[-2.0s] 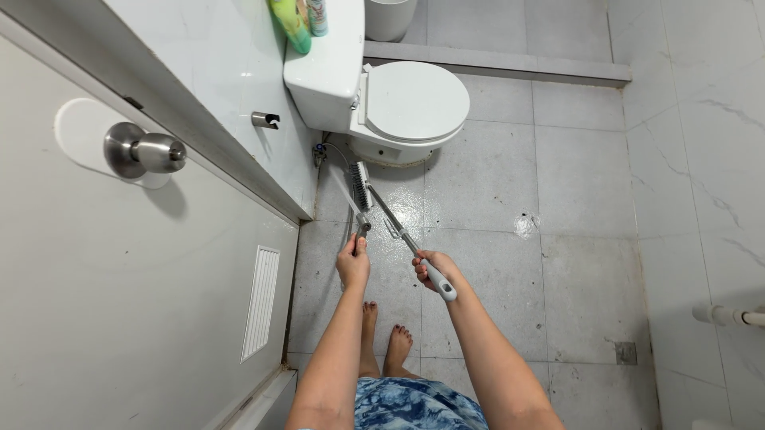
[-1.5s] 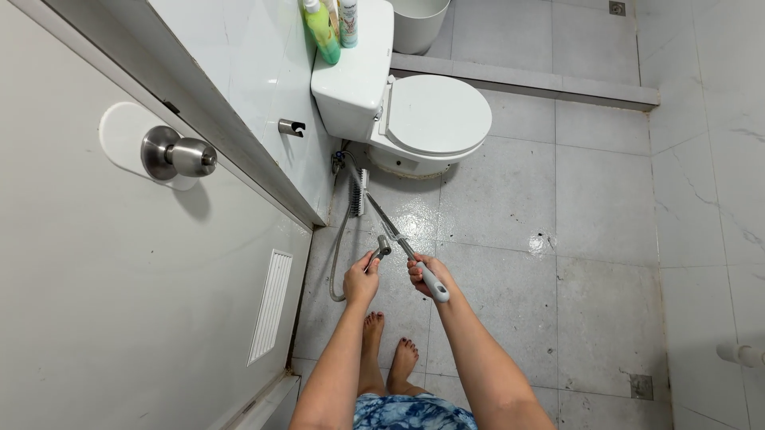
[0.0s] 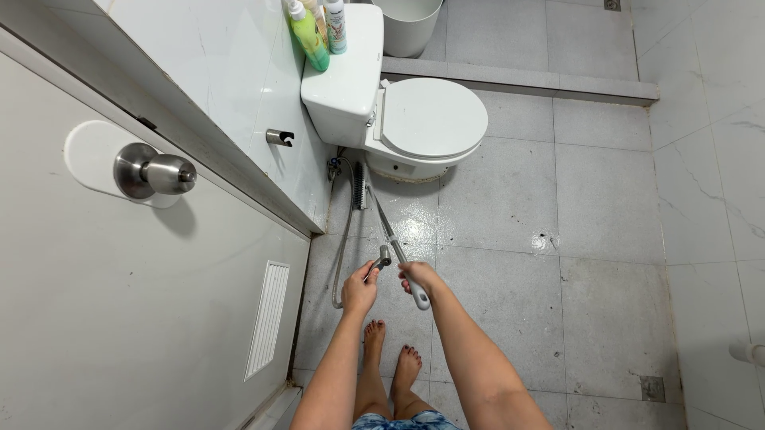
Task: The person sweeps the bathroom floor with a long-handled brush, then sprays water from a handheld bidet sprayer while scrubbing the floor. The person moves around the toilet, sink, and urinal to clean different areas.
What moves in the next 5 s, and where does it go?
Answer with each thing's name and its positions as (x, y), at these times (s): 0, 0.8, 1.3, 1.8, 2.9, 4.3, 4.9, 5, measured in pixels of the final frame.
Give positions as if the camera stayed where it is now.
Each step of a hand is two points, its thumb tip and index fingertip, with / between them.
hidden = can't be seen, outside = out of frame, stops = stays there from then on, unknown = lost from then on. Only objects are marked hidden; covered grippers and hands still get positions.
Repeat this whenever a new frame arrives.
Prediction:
long-handled gray floor brush: (390, 235) (427, 245) (397, 248) (384, 254) (434, 248) (372, 229) (378, 234) (383, 238)
metal handheld bidet sprayer: (382, 258) (418, 265) (384, 263) (381, 278) (401, 252) (377, 264) stops
left hand: (376, 270)/(372, 263) (410, 274)/(405, 267) (378, 275)/(374, 268) (374, 288)/(369, 281) (395, 266)/(389, 259) (368, 277)/(365, 266) stops
right hand: (400, 265)/(401, 273) (446, 285)/(446, 287) (415, 287)/(414, 283) (402, 288)/(401, 290) (451, 291)/(448, 286) (385, 269)/(381, 267) (394, 267)/(394, 271) (396, 276)/(395, 272)

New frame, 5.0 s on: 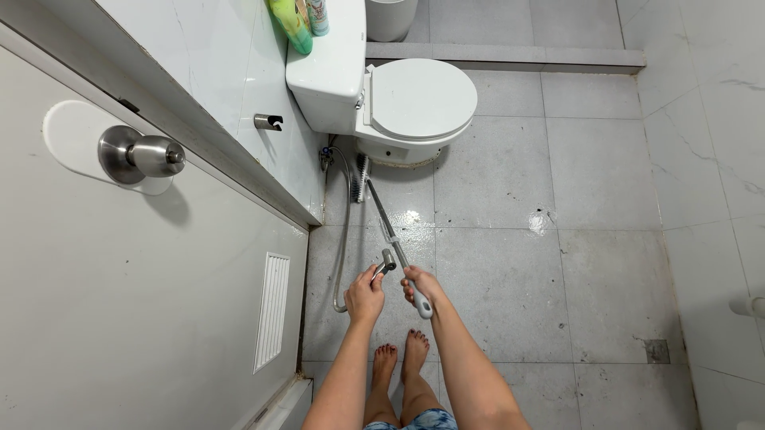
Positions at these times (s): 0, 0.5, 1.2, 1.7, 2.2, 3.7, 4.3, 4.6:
long-handled gray floor brush: (390, 232) (392, 227) (455, 243) (450, 241) (464, 239) (501, 281) (481, 258) (483, 246)
metal handheld bidet sprayer: (387, 262) (390, 265) (450, 275) (454, 274) (457, 276) (483, 301) (486, 284) (485, 275)
left hand: (379, 276)/(375, 266) (382, 279)/(378, 269) (440, 284)/(437, 273) (444, 284)/(440, 274) (448, 285)/(444, 274) (473, 307)/(469, 298) (477, 290)/(476, 283) (476, 281)/(472, 273)
right hand: (406, 270)/(405, 265) (407, 255)/(409, 261) (467, 284)/(465, 287) (462, 276)/(460, 278) (472, 276)/(471, 276) (506, 324)/(504, 331) (483, 303)/(479, 295) (485, 287)/(482, 281)

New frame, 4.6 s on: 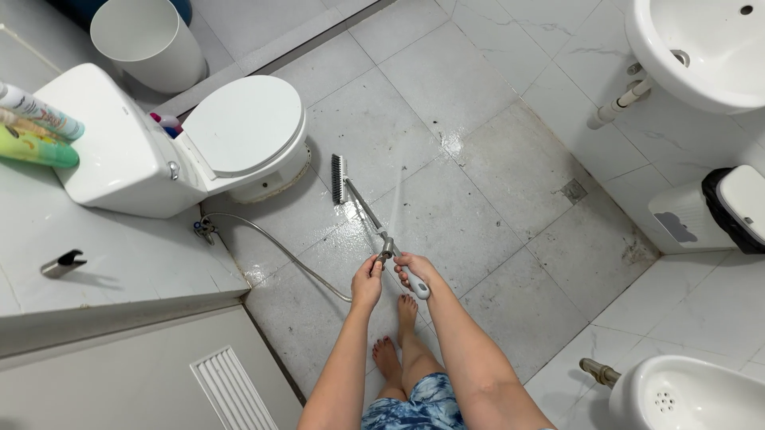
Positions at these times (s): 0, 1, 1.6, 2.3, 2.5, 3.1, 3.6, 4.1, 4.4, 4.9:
long-handled gray floor brush: (377, 225) (423, 211) (366, 208) (367, 192) (387, 202) (458, 229) (462, 229) (440, 209) (402, 197) (328, 218)
metal handheld bidet sprayer: (386, 251) (404, 240) (369, 227) (375, 225) (387, 234) (415, 249) (416, 244) (394, 227) (364, 220) (303, 250)
left hand: (379, 262)/(376, 256) (396, 251)/(394, 244) (366, 240)/(361, 234) (370, 236)/(366, 231) (380, 242)/(377, 237) (403, 256)/(402, 248) (405, 251)/(406, 245) (387, 238)/(384, 231) (362, 233)/(357, 229) (308, 263)/(305, 261)
right hand: (396, 259)/(395, 253) (435, 247)/(440, 246) (387, 247)/(389, 238) (388, 230)/(386, 228) (404, 244)/(407, 240) (453, 262)/(453, 267) (457, 255)/(457, 265) (439, 237)/(439, 239) (415, 215)/(416, 220) (347, 223)/(350, 225)

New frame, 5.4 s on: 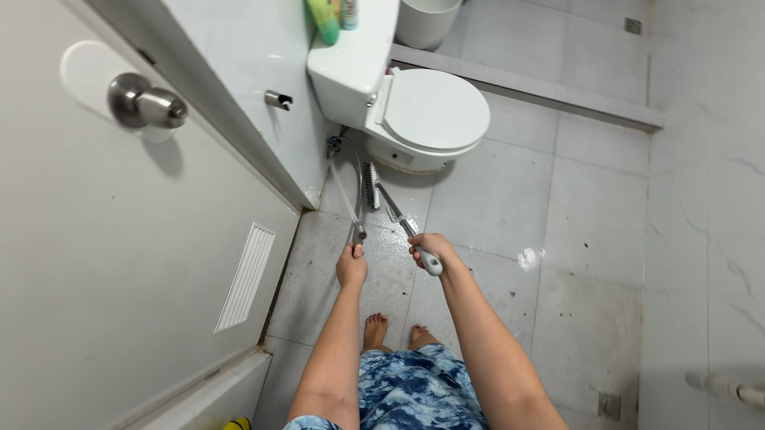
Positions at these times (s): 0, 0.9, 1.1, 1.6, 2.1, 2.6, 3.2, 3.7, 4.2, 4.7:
long-handled gray floor brush: (399, 216) (447, 215) (450, 219) (431, 226) (405, 237) (379, 234) (376, 231) (379, 235) (398, 255) (425, 262)
metal handheld bidet sprayer: (359, 234) (404, 246) (407, 249) (399, 257) (362, 256) (385, 246) (385, 232) (386, 239) (408, 200) (446, 169)
left hand: (359, 246)/(354, 245) (406, 259)/(400, 257) (410, 263)/(402, 261) (399, 270)/(392, 266) (361, 271)/(357, 265) (386, 260)/(381, 243) (371, 250)/(385, 262) (384, 258)/(399, 259) (410, 279)/(411, 281) (442, 283)/(443, 285)
right hand: (411, 240)/(412, 244) (476, 251)/(472, 246) (469, 249)/(469, 251) (452, 242)/(453, 247) (423, 256)/(421, 262) (384, 268)/(376, 248) (376, 242)/(372, 236) (375, 251)/(378, 242) (399, 216)/(393, 202) (439, 183)/(431, 169)

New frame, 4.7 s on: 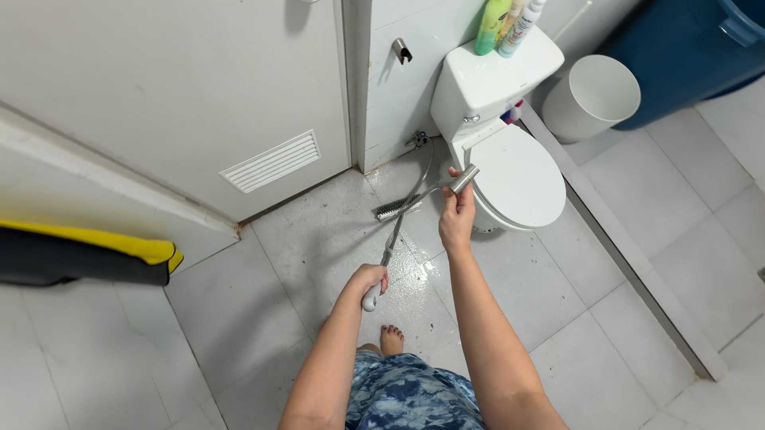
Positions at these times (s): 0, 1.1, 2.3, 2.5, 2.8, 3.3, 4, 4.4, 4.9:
long-handled gray floor brush: (388, 248) (391, 256) (426, 238) (431, 235) (437, 246) (415, 277) (421, 266) (415, 253) (402, 273)
metal handheld bidet sprayer: (463, 180) (431, 252) (485, 221) (488, 222) (489, 222) (478, 231) (472, 231) (470, 234) (447, 239)
left hand: (386, 276)/(386, 277) (397, 289)/(401, 292) (445, 277)/(443, 285) (455, 277)/(451, 282) (453, 294)/(448, 294) (418, 310)/(412, 322) (421, 306)/(422, 311) (418, 296)/(416, 301) (408, 320)/(408, 323)
right hand: (447, 187)/(451, 171) (433, 258)/(430, 261) (488, 224)/(483, 229) (492, 226)/(486, 233) (493, 228)/(487, 232) (482, 237)/(477, 241) (477, 238)/(473, 240) (474, 240)/(468, 242) (453, 246)/(448, 248)

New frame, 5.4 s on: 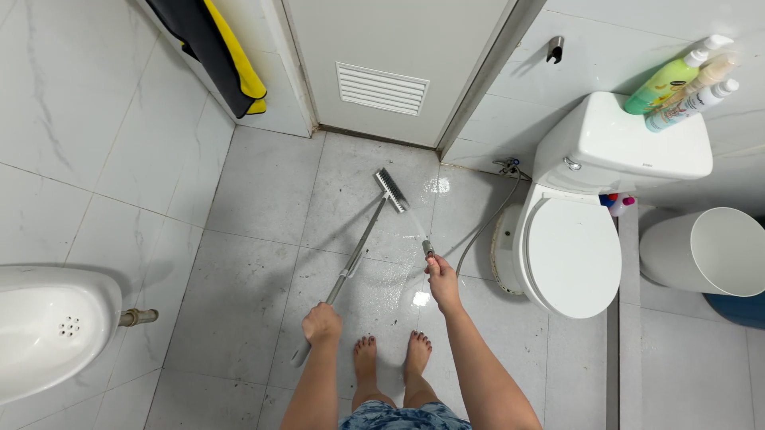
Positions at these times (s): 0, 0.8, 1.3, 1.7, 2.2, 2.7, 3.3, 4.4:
long-handled gray floor brush: (353, 260) (378, 222) (356, 230) (326, 251) (311, 270) (347, 221) (344, 218) (326, 315)
metal handheld bidet sprayer: (428, 251) (422, 229) (409, 226) (386, 239) (377, 249) (399, 225) (396, 215) (389, 285)
left hand: (332, 311)/(328, 317) (357, 260)/(359, 264) (337, 267)/(339, 271) (309, 299)/(309, 302) (303, 317)/(302, 325) (336, 263)/(336, 268) (339, 257)/(338, 264) (342, 366)/(343, 370)
right hand: (429, 259)/(425, 258) (422, 237)/(420, 236) (409, 233)/(407, 233) (386, 246)/(386, 245) (377, 257)/(378, 255) (400, 233)/(398, 232) (398, 223)/(395, 223) (395, 290)/(394, 291)

